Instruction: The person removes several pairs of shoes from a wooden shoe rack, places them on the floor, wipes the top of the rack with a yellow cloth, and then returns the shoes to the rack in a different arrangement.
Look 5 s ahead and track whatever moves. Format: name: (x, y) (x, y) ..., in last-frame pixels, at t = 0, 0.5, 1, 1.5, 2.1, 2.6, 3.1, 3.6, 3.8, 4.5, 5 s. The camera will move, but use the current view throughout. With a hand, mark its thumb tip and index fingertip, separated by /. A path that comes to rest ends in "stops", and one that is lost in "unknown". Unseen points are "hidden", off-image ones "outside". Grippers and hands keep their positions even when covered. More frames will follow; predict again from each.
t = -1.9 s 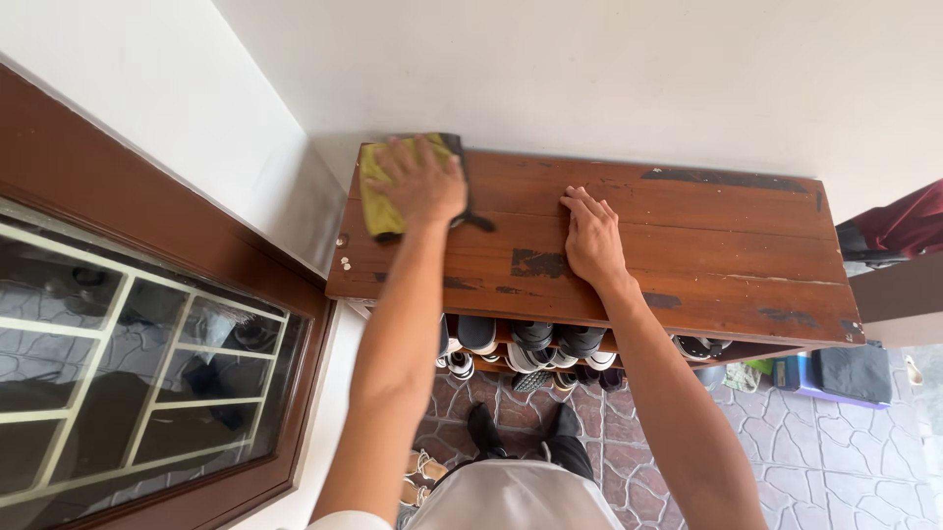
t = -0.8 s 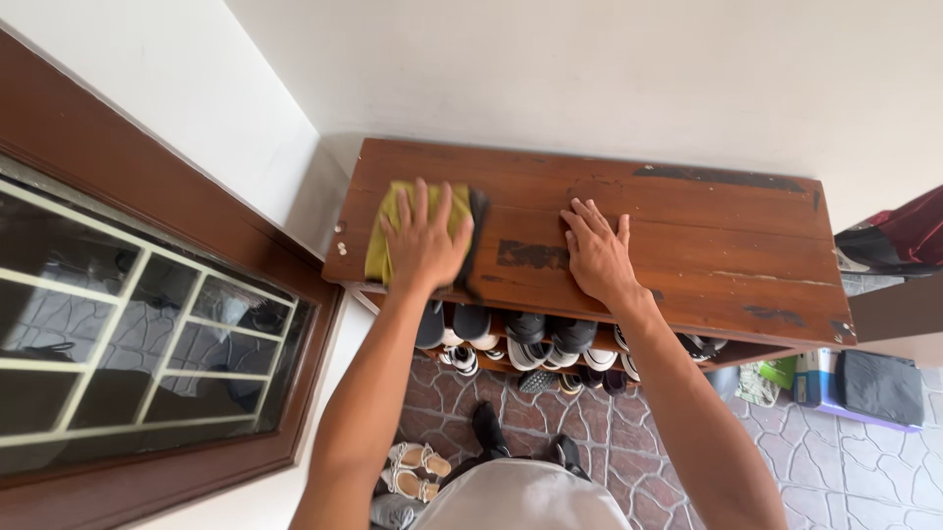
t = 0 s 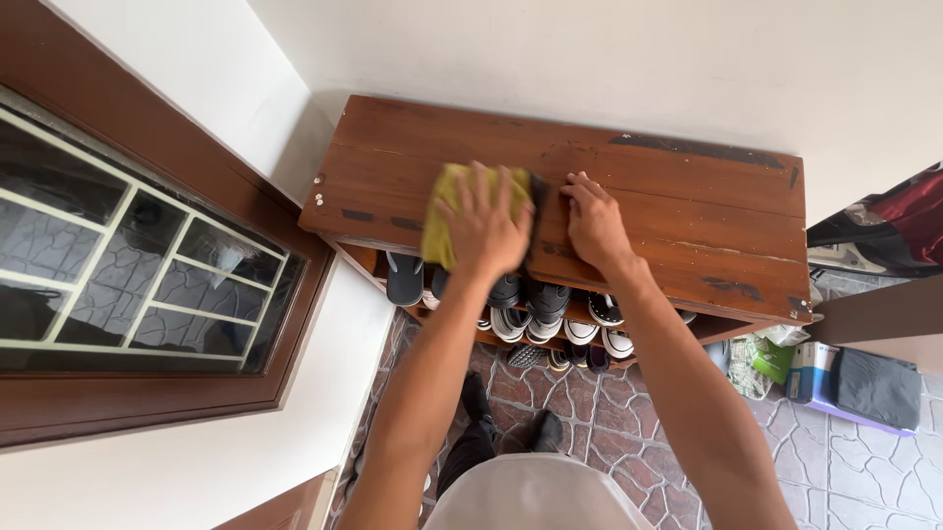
yellow cloth with dark trim: (480, 216) (445, 153) (487, 176) (519, 221) (530, 208) (501, 228) (516, 175) (519, 173) (528, 163) (522, 195) (500, 191)
left hand: (525, 205)/(498, 167) (486, 129)/(455, 102) (535, 154)/(509, 125) (567, 226)/(548, 179) (580, 200)/(552, 158) (543, 229)/(514, 190) (569, 164)/(531, 135) (563, 178)/(541, 138) (577, 159)/(546, 127) (565, 199)/(542, 162) (545, 191)/(517, 158)
right hand: (576, 203)/(565, 191) (638, 212)/(639, 198) (639, 197)/(642, 182) (640, 191)/(643, 177) (641, 195)/(644, 180) (638, 195)/(638, 178) (650, 197)/(652, 177) (660, 203)/(654, 183) stops

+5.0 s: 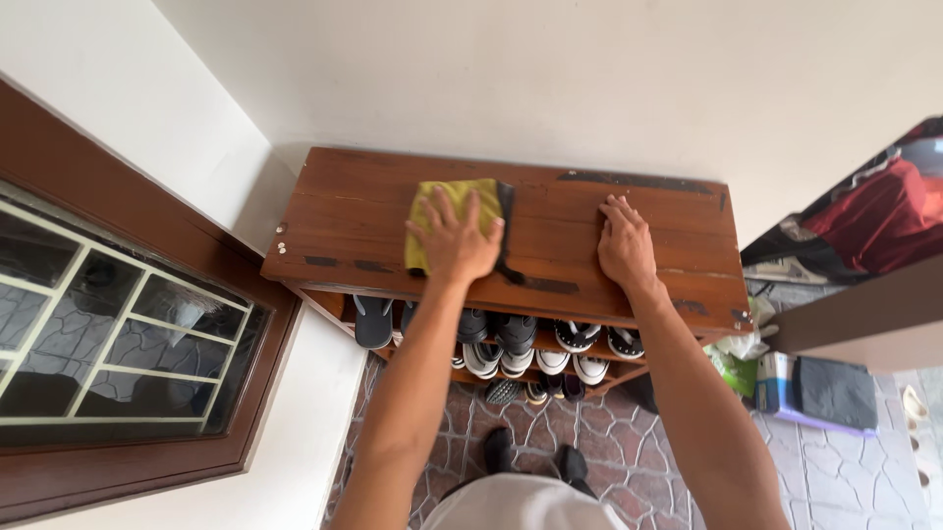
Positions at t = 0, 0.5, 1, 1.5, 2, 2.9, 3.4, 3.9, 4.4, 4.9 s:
yellow cloth with dark trim: (457, 225) (470, 234) (513, 246) (555, 243) (574, 206) (574, 232) (565, 209) (587, 210) (577, 268) (572, 219)
left hand: (499, 221)/(471, 192) (512, 224)/(480, 196) (555, 241)/(523, 207) (514, 228)/(509, 205) (451, 229)/(434, 205) (460, 223)/(439, 199) (460, 225)/(439, 199) (461, 222)/(441, 198) (547, 239)/(530, 206) (634, 224)/(604, 188)
right hand: (611, 220)/(604, 206) (602, 226)/(597, 203) (619, 221)/(606, 202) (606, 214)/(603, 197) (536, 204)/(559, 168) (545, 238)/(551, 199) (531, 208)/(543, 175) (549, 202)/(566, 167) (614, 239)/(607, 221) (695, 243)/(704, 218)

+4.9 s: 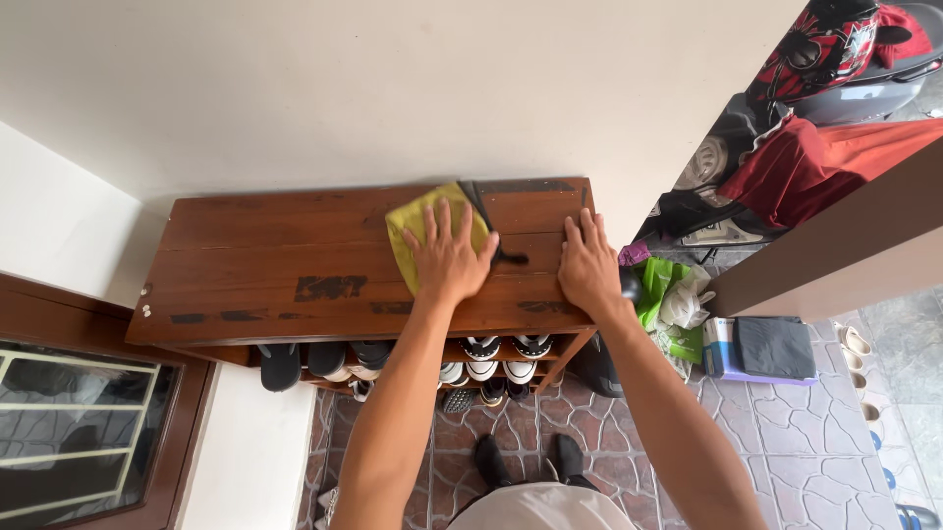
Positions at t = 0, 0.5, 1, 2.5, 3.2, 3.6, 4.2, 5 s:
yellow cloth with dark trim: (439, 238) (440, 272) (468, 248) (463, 247) (453, 254) (443, 231) (490, 211) (529, 244)
left hand: (496, 234)/(468, 201) (490, 277)/(466, 239) (526, 253)/(495, 218) (515, 239)/(481, 210) (506, 258)/(477, 225) (495, 234)/(471, 202) (544, 220)/(523, 184) (580, 253)/(567, 215)
right hand: (565, 240)/(571, 213) (562, 242)/(561, 209) (559, 241)/(558, 207) (557, 242)/(548, 207) (567, 234)/(554, 211) (578, 255)/(567, 240) (590, 266)/(577, 250) (593, 259)/(595, 237)

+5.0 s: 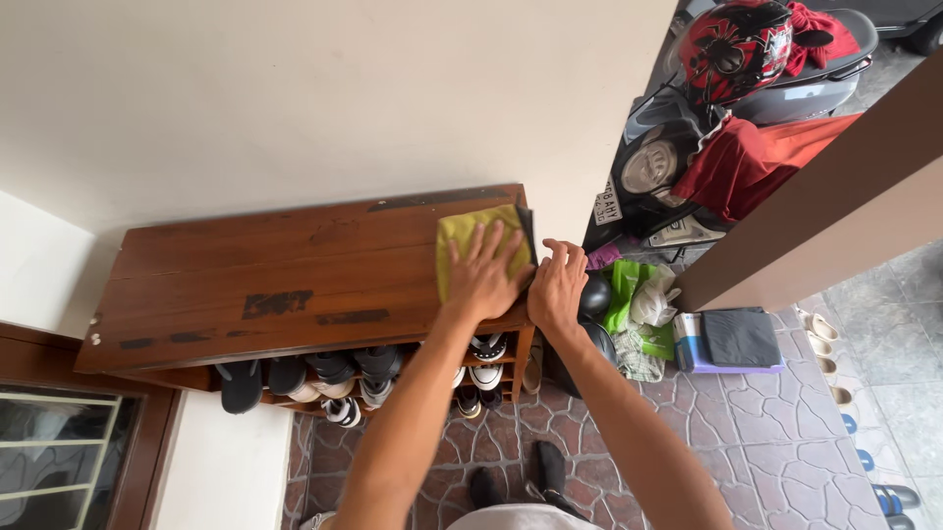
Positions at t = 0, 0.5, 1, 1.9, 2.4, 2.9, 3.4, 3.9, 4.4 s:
yellow cloth with dark trim: (483, 253) (489, 264) (477, 283) (494, 275) (443, 284) (458, 222) (474, 272) (401, 289) (358, 293)
left hand: (532, 258)/(518, 222) (520, 250)/(515, 225) (364, 286)/(342, 260) (366, 290)/(345, 266) (365, 289)/(341, 259) (364, 287)/(340, 256) (366, 290)/(343, 260) (359, 277)/(339, 252) (413, 291)/(377, 261)
right hand: (547, 263)/(546, 242) (569, 254)/(568, 245) (443, 289)/(462, 244) (461, 273)/(481, 230) (416, 290)/(432, 242) (423, 221)/(447, 182) (443, 275)/(463, 230) (399, 266)/(403, 234) (463, 246)/(463, 223)

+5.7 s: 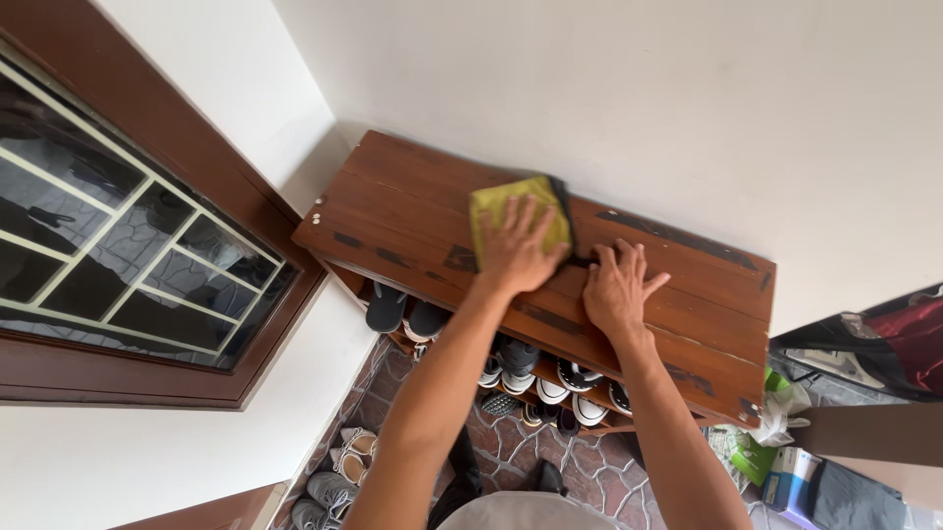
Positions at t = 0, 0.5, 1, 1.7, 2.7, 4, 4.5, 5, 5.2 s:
yellow cloth with dark trim: (520, 224) (439, 219) (405, 215) (350, 185) (579, 258) (723, 304) stops
left hand: (564, 245)/(548, 206) (487, 241)/(474, 202) (446, 244)/(441, 208) (393, 205)/(387, 171) (599, 291)/(619, 260) (612, 312)/(619, 304) (573, 366)/(554, 370) (577, 367)/(566, 368) (567, 397)/(557, 381)
right hand: (596, 266)/(599, 245) (566, 254)/(575, 238) (538, 244)/(551, 228) (472, 234)/(490, 218) (622, 289)/(642, 276) (733, 386)/(754, 376) (644, 385)/(643, 405) (626, 399)/(648, 415) (625, 412)/(649, 424)

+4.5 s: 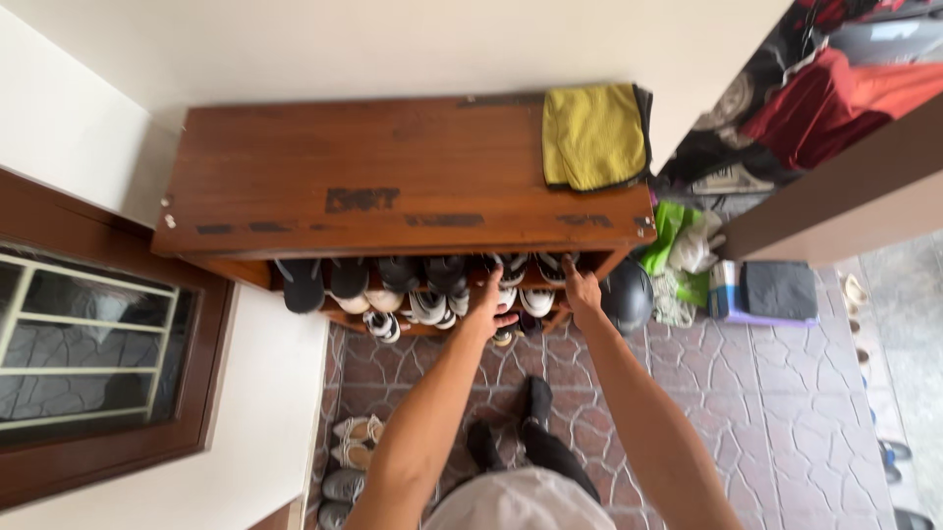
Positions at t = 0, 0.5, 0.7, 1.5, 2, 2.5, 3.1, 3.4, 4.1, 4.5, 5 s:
black and white studded sneaker: (507, 269) (503, 274) (503, 283) (501, 310) (497, 327) (496, 346) (495, 379) (464, 402) (355, 441) (230, 407) (132, 336)
black and white studded sneaker: (556, 268) (554, 270) (555, 282) (557, 311) (553, 331) (554, 343) (557, 367) (527, 384) (427, 398) (319, 359) (226, 305)
left hand: (501, 265)/(490, 278) (507, 265)/(501, 272) (507, 295)/(495, 286) (500, 340)/(488, 313) (492, 369)/(472, 330) (494, 390)/(478, 351) (496, 426)/(480, 385) (468, 451)/(452, 407) (369, 495)/(343, 448) (243, 471)/(231, 423) (143, 400)/(136, 350)
right hand: (568, 254)/(577, 273) (558, 274)/(583, 279) (562, 285)/(587, 287) (565, 349)/(565, 336) (562, 375)/(563, 361) (567, 391)/(568, 372) (576, 417)/(573, 396) (554, 434)/(549, 408) (463, 448)/(457, 420) (358, 416)/(357, 386) (264, 361)/(270, 339)

